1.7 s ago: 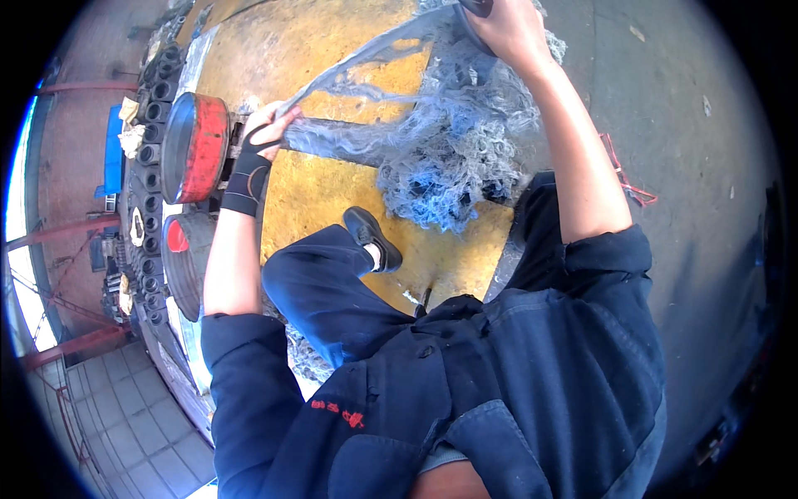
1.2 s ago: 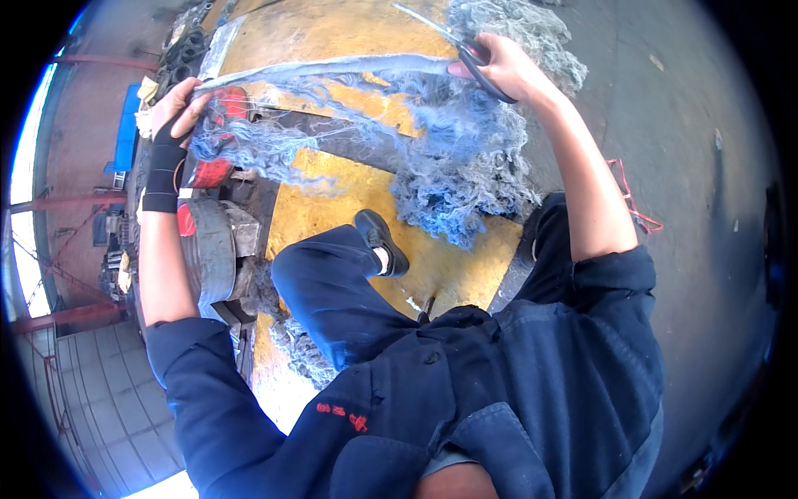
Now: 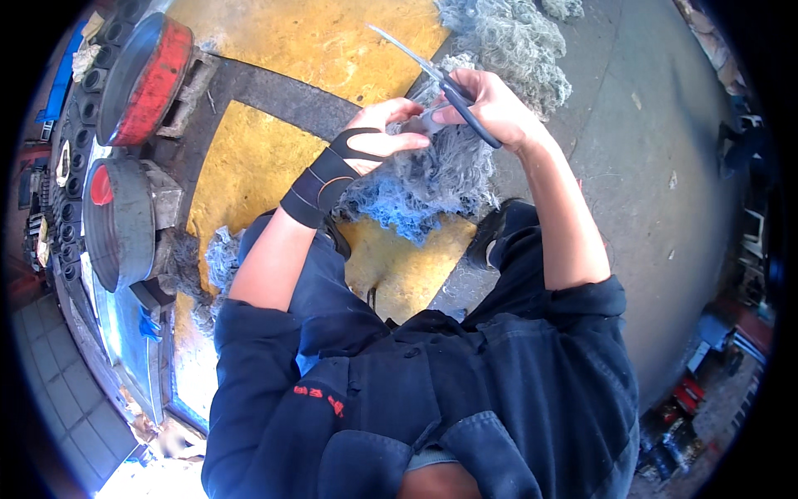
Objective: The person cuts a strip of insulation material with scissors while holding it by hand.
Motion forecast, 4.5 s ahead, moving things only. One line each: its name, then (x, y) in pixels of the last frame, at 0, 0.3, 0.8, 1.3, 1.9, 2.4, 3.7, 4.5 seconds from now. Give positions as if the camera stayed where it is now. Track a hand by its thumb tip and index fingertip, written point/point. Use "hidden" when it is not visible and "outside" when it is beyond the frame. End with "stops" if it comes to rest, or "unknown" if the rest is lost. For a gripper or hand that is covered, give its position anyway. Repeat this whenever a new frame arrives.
black-handled scissors: (441, 79) (441, 78) (408, 88) (404, 92) (429, 80) (461, 93) (399, 138) (440, 90)
gray-blue fibrous insulation bundle: (421, 168) (422, 167) (408, 164) (408, 172) (422, 165) (413, 164) (425, 145) (427, 177)
left hand: (425, 145)/(423, 111) (397, 134)/(397, 129) (382, 116)/(387, 115) (390, 134)/(388, 134) (384, 124)/(393, 120) (349, 116)/(357, 118) (358, 105)/(375, 105) (387, 117)/(396, 125)
right hand: (439, 120)/(444, 104) (430, 115)/(438, 100) (399, 129)/(400, 119) (403, 134)/(408, 121) (422, 115)/(425, 109) (438, 98)/(452, 130) (387, 135)/(413, 181) (408, 134)/(425, 118)

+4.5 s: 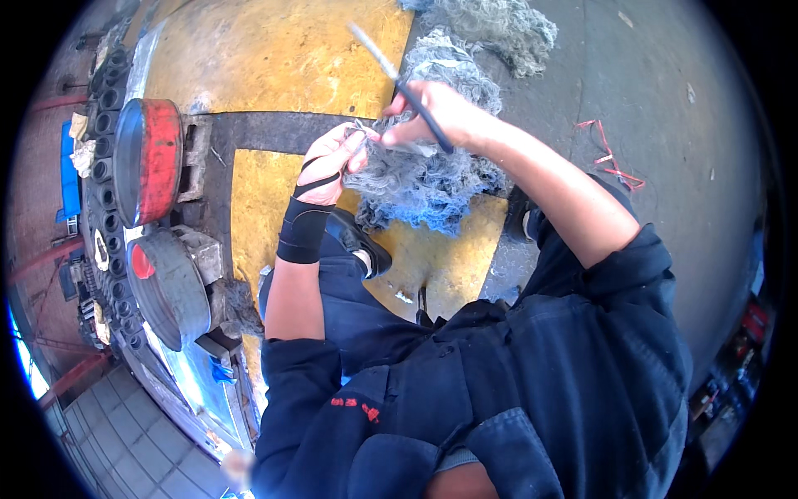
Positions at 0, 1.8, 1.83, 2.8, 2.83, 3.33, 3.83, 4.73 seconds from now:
black-handled scissors: (403, 85) (602, 77) (599, 74) (527, 24) (521, 26) (474, 21) (530, 40) (573, 39)
gray-blue fibrous insulation bundle: (421, 177) (436, 153) (434, 156) (452, 178) (452, 176) (467, 172) (467, 146) (493, 152)
thin gray insulation strip: hidden (210, 258) (213, 265) (247, 409) (252, 408) hidden hidden hidden
left hand: (359, 132)/(373, 136) (117, 290)/(121, 289) (119, 294)/(122, 292) (185, 430)/(188, 430) (184, 423)/(186, 423) (414, 168)/(375, 131) (431, 169)/(426, 163) (448, 230)/(450, 222)
right hand: (385, 142)/(401, 118) (597, 67)/(596, 67) (593, 63)/(593, 64) (493, 31)/(489, 34) (489, 32)/(487, 36) (448, 50)/(449, 55) (495, 10)/(496, 17) outside

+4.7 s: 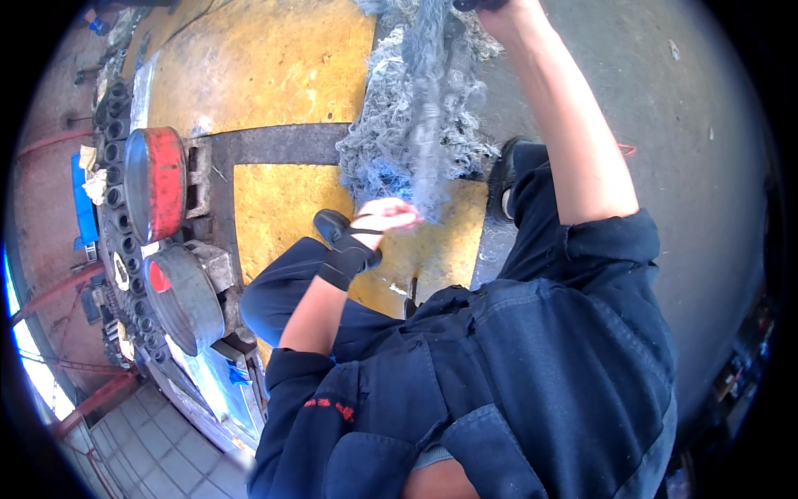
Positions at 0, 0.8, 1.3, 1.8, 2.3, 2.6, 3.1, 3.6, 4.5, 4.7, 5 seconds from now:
black-handled scissors: (474, 4) (482, 12) (407, 53) (293, 104) (284, 74) (303, 64) (350, 37) (424, 11) (361, 43) (355, 57) (314, 80)
gray-blue fibrous insulation bundle: (418, 131) (423, 130) (387, 165) (319, 188) (318, 181) (342, 172) (323, 161) (343, 135) (369, 154) (350, 155) (332, 157)
left hand: (408, 214)/(412, 208) (369, 124)/(384, 116) (286, 169)/(282, 169) (200, 158)/(205, 134) (196, 132)/(207, 136) (242, 140)/(246, 145) (159, 142)/(176, 147) (177, 145)/(190, 150) (283, 138)/(290, 134) (268, 132)/(277, 124) (268, 133)/(276, 126)
right hand: outside (455, 67)/(422, 54) (410, 90)/(411, 86) (303, 153)/(309, 126) (279, 122)/(292, 99) (310, 85)/(319, 57) (357, 50)/(369, 32) (413, 22)/(428, 20) (345, 74)/(375, 68) (349, 86)/(371, 73) (301, 114)/(327, 101)

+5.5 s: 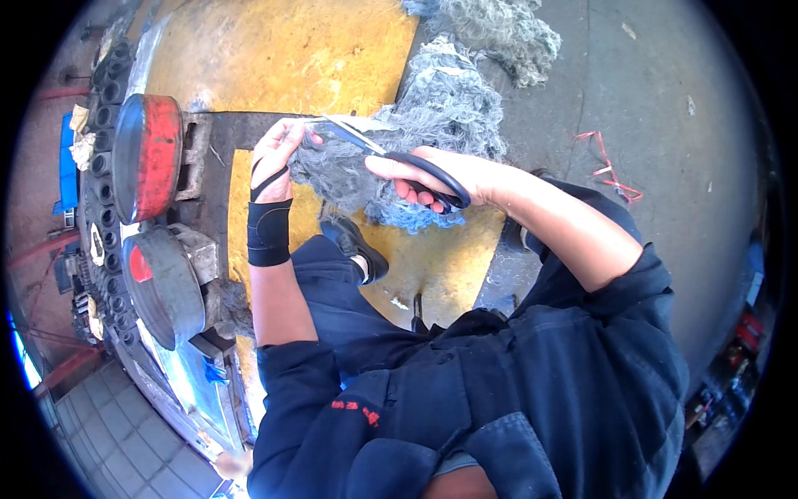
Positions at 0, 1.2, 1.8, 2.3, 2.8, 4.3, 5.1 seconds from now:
black-handled scissors: (384, 155) (376, 147) (417, 75) (426, 63) (484, 46) (479, 61) (458, 41)
gray-blue fibrous insulation bundle: (380, 175) (386, 167) (410, 175) (415, 171) (426, 164) (448, 178) (446, 177)
gray insulation tuft: hidden hidden hidden hidden hidden (158, 186) (279, 395)
left hand: (300, 125)/(310, 128) (334, 125)/(349, 116) (352, 128)/(367, 127) (319, 113)/(332, 117) (280, 115)/(293, 125) (65, 225)/(69, 217) (204, 417)/(214, 421)
right hand: (370, 160)/(415, 197) (361, 146)/(398, 186) (395, 118)/(419, 112) (423, 94)/(431, 82) (474, 65)/(481, 74) (468, 71)/(478, 69) (447, 58)/(453, 53)

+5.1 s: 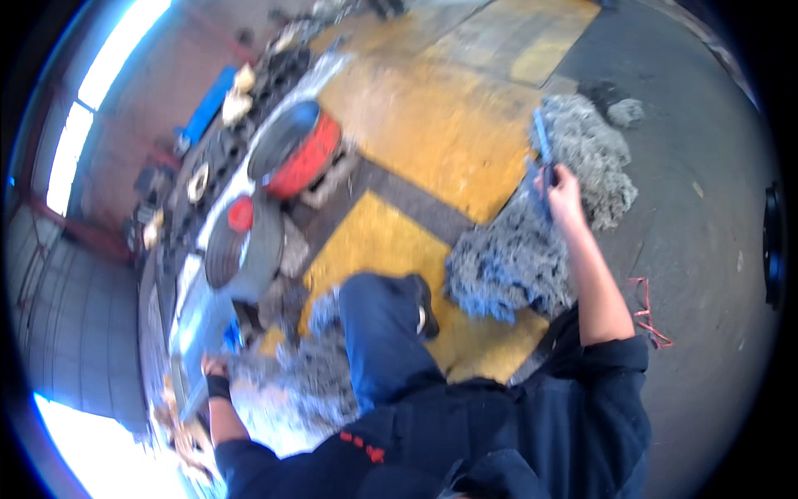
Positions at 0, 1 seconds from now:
black-handled scissors: (547, 168) (522, 172)
left hand: (205, 347)/(211, 355) (523, 245)/(513, 210)
right hand: (538, 178)/(543, 175) (508, 198)/(506, 194)

